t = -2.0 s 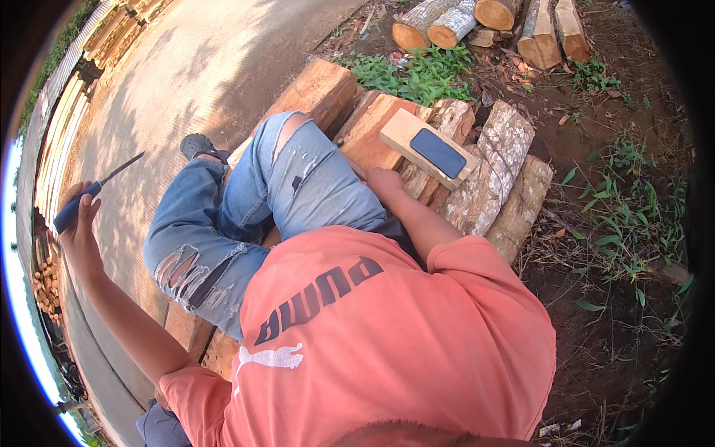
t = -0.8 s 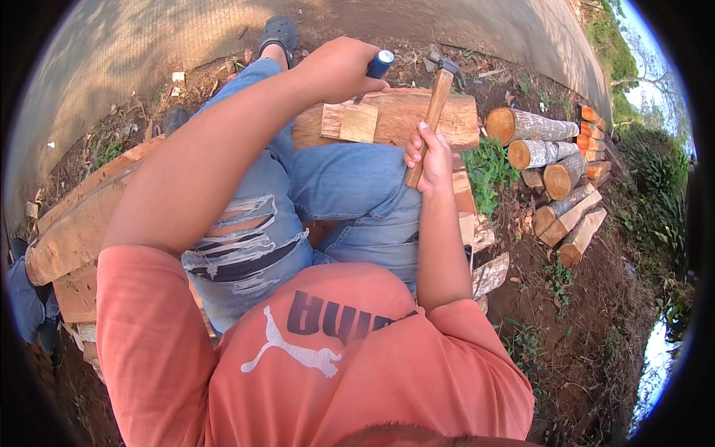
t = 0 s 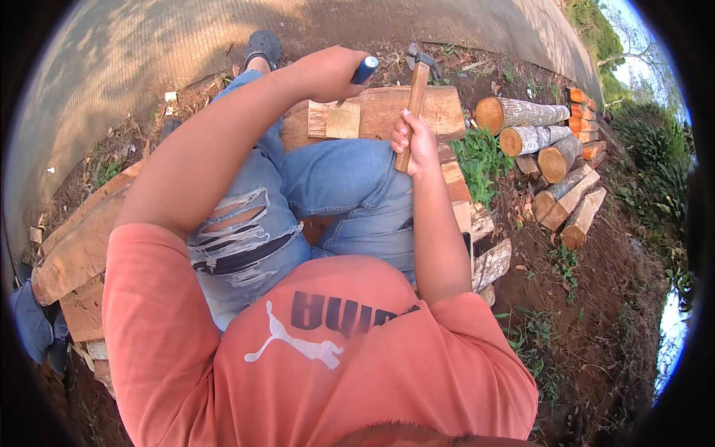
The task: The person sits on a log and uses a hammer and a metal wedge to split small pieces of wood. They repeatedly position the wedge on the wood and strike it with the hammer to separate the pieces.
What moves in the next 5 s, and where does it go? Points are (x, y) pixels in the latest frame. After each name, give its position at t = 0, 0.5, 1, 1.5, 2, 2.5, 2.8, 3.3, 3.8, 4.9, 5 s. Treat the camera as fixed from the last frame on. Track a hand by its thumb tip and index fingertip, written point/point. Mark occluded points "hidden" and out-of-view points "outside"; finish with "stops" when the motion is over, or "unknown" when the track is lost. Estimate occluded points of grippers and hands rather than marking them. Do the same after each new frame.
blue-handled metal chisel: (360, 76) (340, 79) (349, 75) (354, 78) stops
left hand: (357, 89)/(361, 78) (333, 96)/(345, 90) (348, 94)/(353, 87) (349, 96)/(355, 88) (351, 98)/(355, 89) (355, 96)/(356, 91) (355, 99)/(357, 90) (354, 96)/(354, 88) (355, 95)/(353, 88) (358, 97)/(359, 91) (358, 96)/(359, 91)

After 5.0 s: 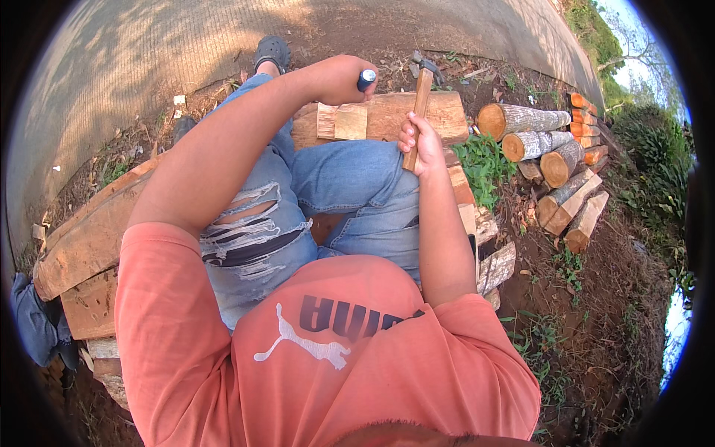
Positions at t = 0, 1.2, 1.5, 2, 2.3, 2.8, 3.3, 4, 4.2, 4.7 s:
blue-handled metal chisel: (364, 82) (375, 89) (372, 86) (378, 87) (378, 84) (377, 86) (376, 84) (377, 82) (377, 84) (378, 88)
wooden-handled claw hammer: (420, 105) (478, 127) (436, 122) (465, 107) (467, 113) (472, 114) (440, 115) (469, 108) (447, 114) (452, 103)
left hand: (366, 98)/(366, 93) (365, 108)/(366, 97) (371, 104)/(371, 92) (379, 100)/(385, 85) (378, 99)/(382, 86) (376, 99)/(379, 85) (378, 98)/(379, 87) (381, 97)/(384, 88) (379, 98)/(383, 88) (375, 101)/(384, 92)
right hand: (410, 114)/(412, 118) (455, 158)/(454, 164) (436, 151)/(440, 156) (455, 142)/(455, 151) (461, 142)/(462, 152) (455, 146)/(449, 154) (448, 144)/(447, 157) (464, 137)/(461, 152) (450, 145)/(452, 155) (463, 130)/(466, 145)

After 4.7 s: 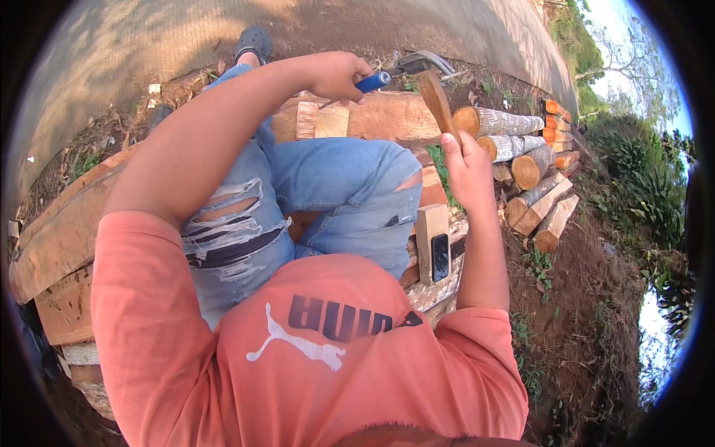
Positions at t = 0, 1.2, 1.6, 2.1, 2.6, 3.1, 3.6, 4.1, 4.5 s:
wooden-handled claw hammer: (438, 106) (455, 103) (485, 108) (452, 103) (488, 106) (487, 101) (438, 106) (444, 103) (435, 98)
right hand: (447, 133)/(448, 147) (454, 134)/(446, 146) (471, 130)/(458, 143) (456, 132)/(453, 146) (467, 126)/(451, 137) (461, 127)/(450, 141) (441, 133)/(436, 149) (446, 133)/(443, 144) (453, 126)/(449, 141)

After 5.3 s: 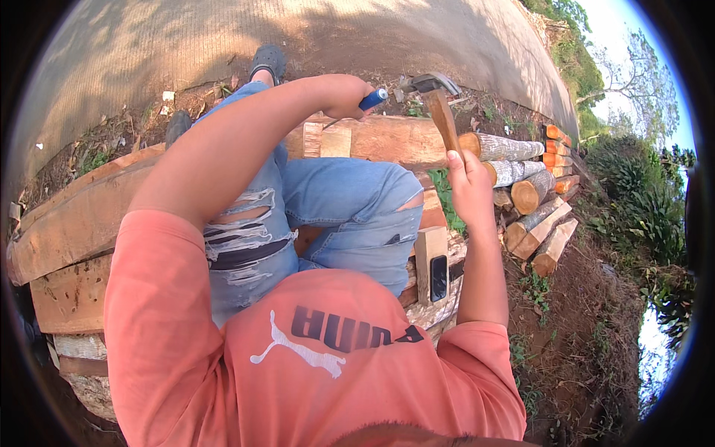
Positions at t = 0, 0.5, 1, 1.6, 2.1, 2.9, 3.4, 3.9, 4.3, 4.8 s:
blue-handled metal chisel: (365, 104) (366, 102) (363, 95) (386, 102) (406, 122) (329, 60) (405, 115) (380, 75) (395, 82) (390, 85)
wooden-handled claw hammer: (445, 123) (458, 125) (368, 155) (362, 155) (360, 153) (375, 150) stops
left hand: (363, 121)/(362, 112) (365, 120)/(364, 111) (375, 100)/(374, 85) (389, 115)/(393, 99) (399, 131)/(406, 118) (340, 50)/(341, 50) (401, 124)/(404, 105) (391, 73)/(387, 67) (396, 93)/(399, 81) (391, 96)/(395, 77)
right hand: (459, 152)/(452, 165) (448, 151)/(442, 166) (379, 172)/(388, 177) (374, 173)/(384, 179) (371, 173)/(380, 177) (384, 168)/(396, 172) (386, 169)/(396, 175) stops

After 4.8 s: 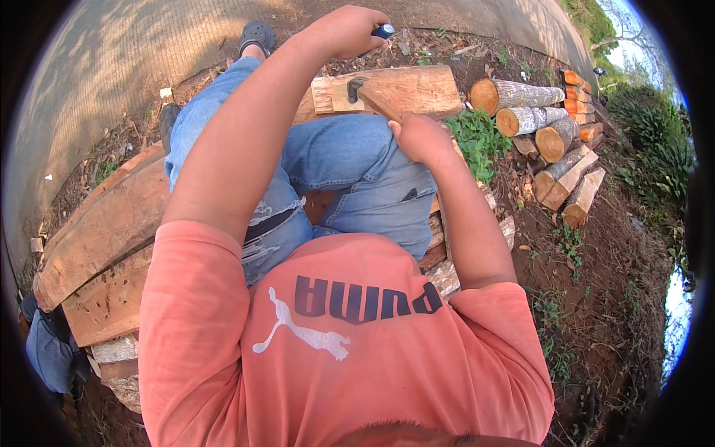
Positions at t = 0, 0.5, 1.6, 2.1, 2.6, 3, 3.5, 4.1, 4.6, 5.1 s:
blue-handled metal chisel: (380, 32) (378, 43) (367, 50) (366, 52) (365, 53) (366, 54) (369, 58) (369, 58) (370, 57) (371, 50)
wooden-handled claw hammer: (380, 105) (381, 103) (392, 94) (391, 95) (392, 95) (392, 94) (392, 95) (392, 95) (483, 69) (444, 55)
left hand: (384, 44)/(384, 24) (377, 56)/(371, 47) (366, 62)/(361, 57) (362, 66)/(357, 60) (363, 67)/(358, 59) (364, 66)/(359, 60) (365, 68)/(362, 63) (365, 70)/(360, 65) (364, 69)/(360, 65) (366, 64)/(358, 61)
right hand: (394, 123)/(407, 131) (394, 123)/(407, 130) (399, 111)/(412, 126) (399, 110)/(411, 124) (399, 111)/(411, 121) (398, 111)/(411, 121) (399, 111)/(409, 121) (399, 109)/(409, 121) (477, 99)/(467, 116) (442, 89)/(451, 104)

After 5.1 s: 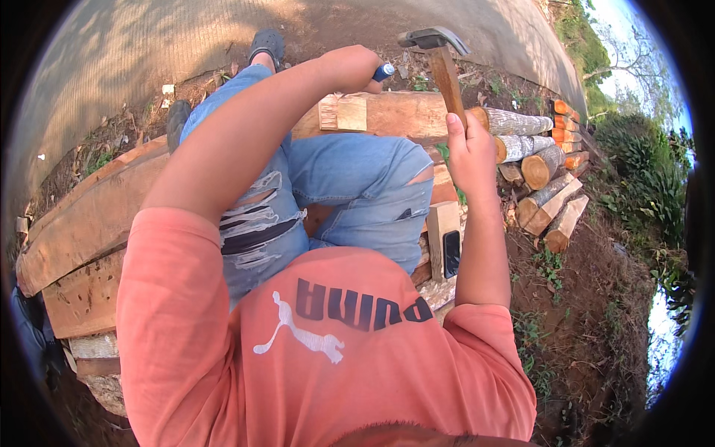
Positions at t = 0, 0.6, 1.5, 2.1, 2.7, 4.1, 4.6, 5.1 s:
wooden-handled claw hammer: (449, 86) (435, 92) (446, 106) (448, 103) (436, 110) (440, 113) (462, 108) (471, 108)
right hand: (444, 117)/(450, 131) (445, 119)/(448, 132) (448, 133)/(456, 141) (450, 135)/(455, 145) (451, 136)/(456, 143) (450, 139)/(458, 142) (452, 137)/(458, 145) (457, 136)/(461, 139)

